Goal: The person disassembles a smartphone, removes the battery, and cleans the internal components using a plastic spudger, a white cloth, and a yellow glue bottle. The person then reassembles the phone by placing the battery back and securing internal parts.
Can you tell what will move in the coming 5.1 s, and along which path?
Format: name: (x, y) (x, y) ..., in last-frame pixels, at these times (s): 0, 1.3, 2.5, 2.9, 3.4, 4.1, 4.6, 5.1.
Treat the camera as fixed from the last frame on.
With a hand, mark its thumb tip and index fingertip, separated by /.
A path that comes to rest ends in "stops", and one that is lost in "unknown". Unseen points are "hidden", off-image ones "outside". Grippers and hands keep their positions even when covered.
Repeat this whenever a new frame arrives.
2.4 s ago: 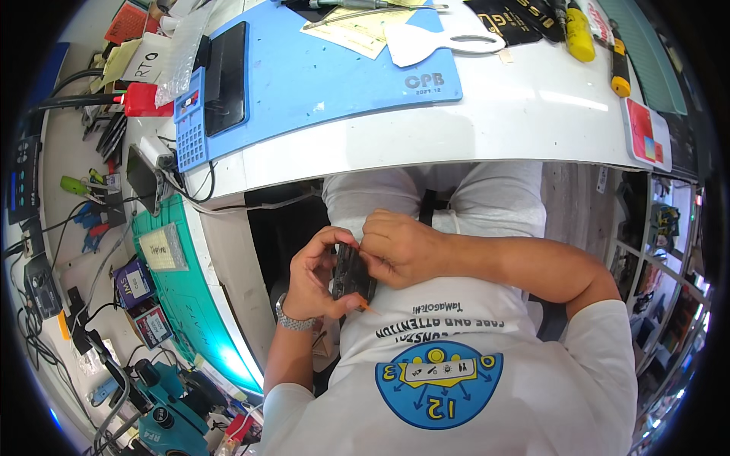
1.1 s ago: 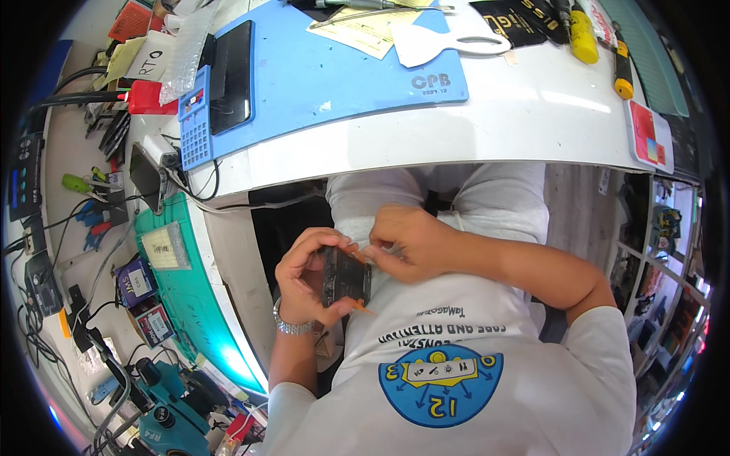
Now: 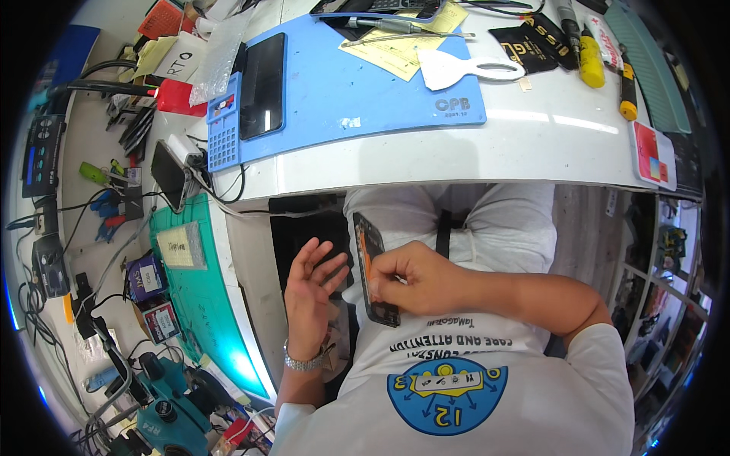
opened black smartphone with orange battery tabs: (374, 270) (370, 272) (364, 269) (363, 254) (368, 253) (370, 257) (368, 254) (375, 257)
left hand: (305, 279)/(312, 235) (371, 274)/(355, 232) (350, 283)/(339, 231) (349, 256)/(342, 209) (389, 279)/(353, 205) (391, 283)/(354, 211) (389, 281)/(349, 208) (396, 285)/(360, 213)
right hand: (371, 288)/(381, 299) (382, 288)/(395, 288) (383, 258)/(391, 253) (387, 300)/(399, 288) (399, 291)/(411, 295) (403, 295)/(416, 296) (393, 294)/(403, 289) (403, 294)/(415, 299)

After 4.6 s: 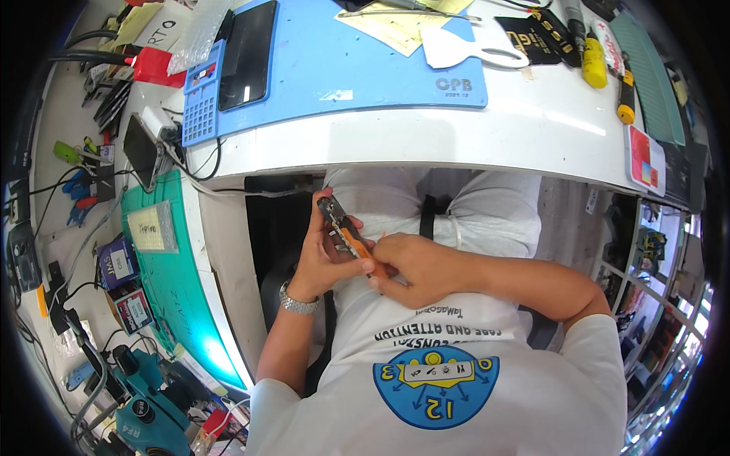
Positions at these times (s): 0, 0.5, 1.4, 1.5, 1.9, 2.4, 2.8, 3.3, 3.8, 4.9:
opened black smartphone with orange battery tabs: (349, 236) (357, 240) (333, 245) (321, 246) (300, 251) (303, 237) (305, 236) (313, 234) (316, 237) (366, 218)
white plastic spudger: (470, 49) (470, 49) (470, 49) (470, 49) (479, 49) (489, 91) (397, 238) (409, 220) (402, 224) (375, 191)
left hand: (371, 266)/(330, 187) (378, 270)/(341, 193) (353, 257)/(299, 195) (330, 260)/(281, 200) (283, 268)/(249, 205) (315, 251)/(248, 207) (316, 253)/(249, 202) (294, 261)/(267, 194) (325, 248)/(264, 197) (403, 250)/(386, 228)
right hand: (376, 280)/(386, 275) (386, 280)/(398, 285) (387, 270)/(396, 258) (452, 149)/(453, 117) (493, 62)/(488, 40) (488, 121)/(490, 99) (408, 254)/(405, 235) (409, 234)/(416, 222) (404, 237)/(410, 230) (390, 208)/(396, 208)

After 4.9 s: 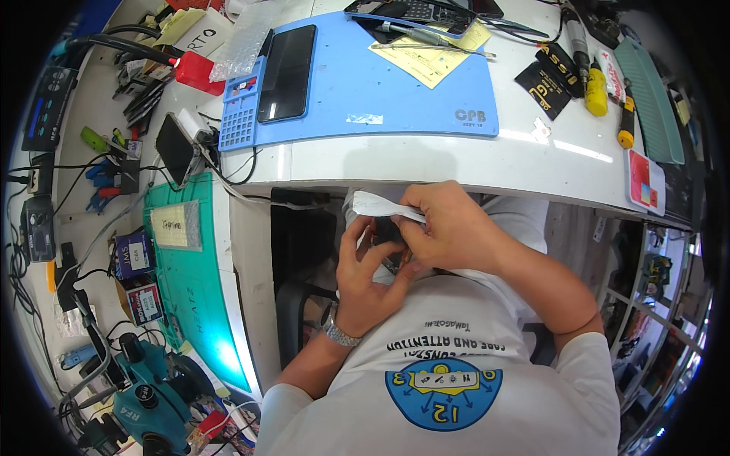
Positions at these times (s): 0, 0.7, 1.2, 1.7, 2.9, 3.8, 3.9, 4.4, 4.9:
white plastic spudger: (395, 210) (408, 219) (406, 221) (401, 220) (404, 228) (407, 232) (406, 233) (476, 156) (498, 112)
left hand: (416, 265)/(402, 244) (396, 243)/(367, 202) (394, 241)/(370, 204) (387, 246)/(378, 224) (383, 241)/(359, 204) (388, 240)/(364, 206) (387, 241)/(362, 206) (378, 241)/(364, 208) (374, 211)/(369, 214)
right hand: (407, 225)/(412, 226) (395, 234)/(406, 225) (399, 234)/(401, 224) (388, 233)/(383, 234) (407, 235)/(413, 241) (407, 242)/(416, 238) (407, 243)/(416, 243) (475, 170)/(490, 146) (390, 259)/(404, 237)

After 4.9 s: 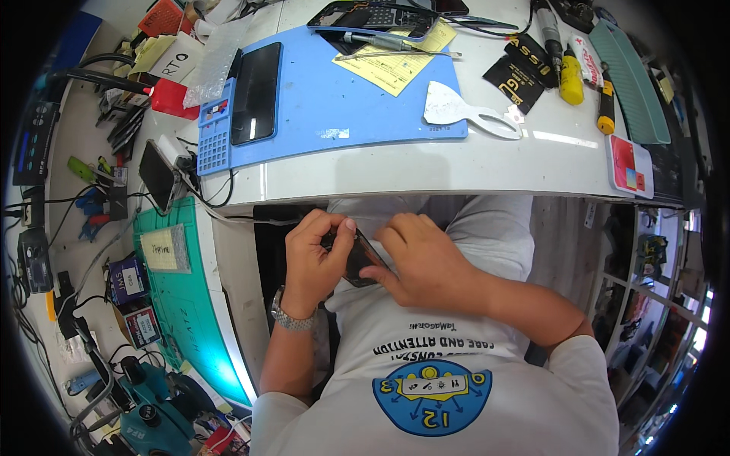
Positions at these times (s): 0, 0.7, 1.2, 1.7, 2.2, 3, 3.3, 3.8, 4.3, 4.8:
opened black smartphone with orange battery tabs: (358, 255) (373, 269) (372, 269) (356, 259) (357, 262) (353, 262) (349, 260) (353, 258) (355, 262) (361, 269)
white plastic spudger: (468, 112) (468, 112) (468, 112) (468, 112) (468, 112) (387, 260) (387, 255) (448, 185) (504, 112) (504, 112)
left hand: (352, 222)/(348, 225) (384, 240)/(376, 239) (385, 249)/(379, 244) (353, 270)/(369, 251) (347, 267)/(362, 255) (341, 262)/(351, 261) (343, 253)/(343, 249) (351, 241)/(337, 225) (356, 236)/(353, 235) (364, 243)/(359, 239)
right hand: (371, 269)/(383, 246) (386, 274)/(392, 270) (388, 282)/(392, 278) (371, 272)/(375, 265) (399, 235)/(402, 220) (403, 277)/(399, 259) (398, 273)/(403, 262) (468, 180)/(469, 166) (365, 272)/(369, 250) (371, 275)/(378, 268)

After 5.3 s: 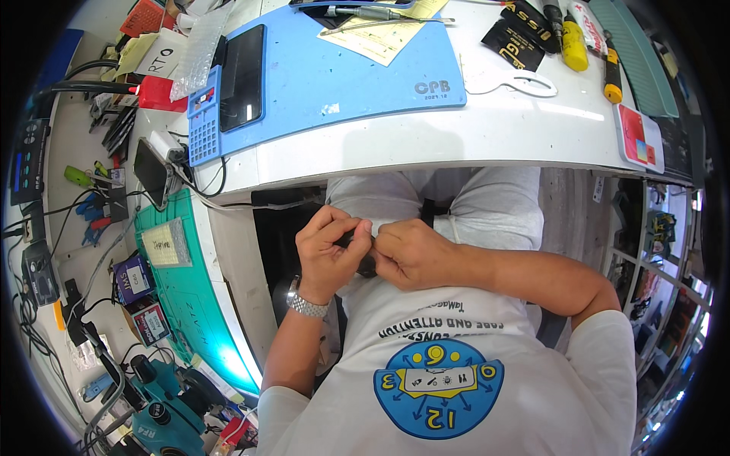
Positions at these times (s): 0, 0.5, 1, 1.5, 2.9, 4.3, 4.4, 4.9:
opened black smartphone with orange battery tabs: (365, 253) (365, 253) (353, 233) (359, 230) (359, 226) (352, 246) stops
white plastic spudger: (503, 81) (503, 81) (503, 81) (503, 72) (392, 201) (379, 227) (379, 228) (375, 225)
left hand: (367, 224)/(361, 222) (365, 223)/(360, 223) (361, 230)/(335, 200) (375, 223)/(342, 198) (373, 224)/(336, 193) (369, 253)/(345, 225) stops
right hand: (378, 262)/(387, 256) (378, 265)/(386, 259) (378, 234)/(384, 228) (511, 72)/(514, 55) (375, 217)/(378, 210) (380, 227)/(388, 226) (379, 230)/(388, 228) (373, 238)/(388, 233)

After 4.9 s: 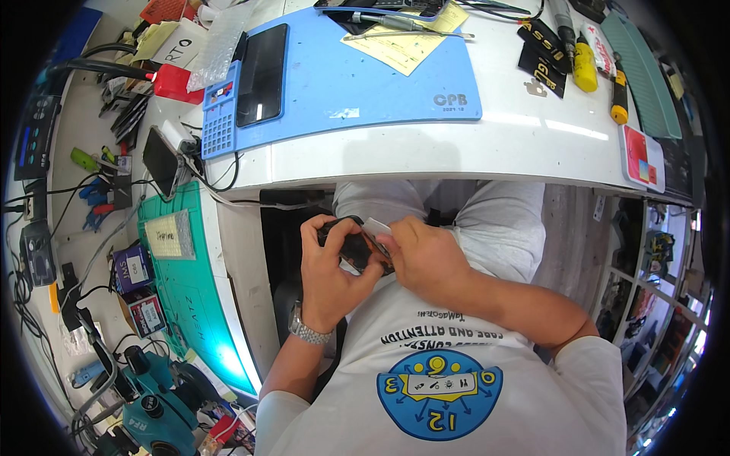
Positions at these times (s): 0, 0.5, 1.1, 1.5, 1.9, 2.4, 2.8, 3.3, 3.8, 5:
white plastic spudger: (382, 230) (381, 231) (385, 231) (384, 233) (387, 235) (388, 244) stops
left hand: (371, 258)/(355, 227) (372, 257)/(360, 228) (363, 260)/(360, 230) (363, 258)/(360, 233) (366, 249)/(363, 238) (354, 254)/(360, 232) stops
right hand: (381, 243)/(396, 239) (380, 245)/(396, 245) (386, 243)/(405, 247) (386, 246)/(404, 249) (385, 244)/(403, 254) (392, 251)/(410, 254) (394, 255)/(411, 254) (392, 255)/(410, 259) (386, 244)/(413, 249) (416, 259)/(410, 250)

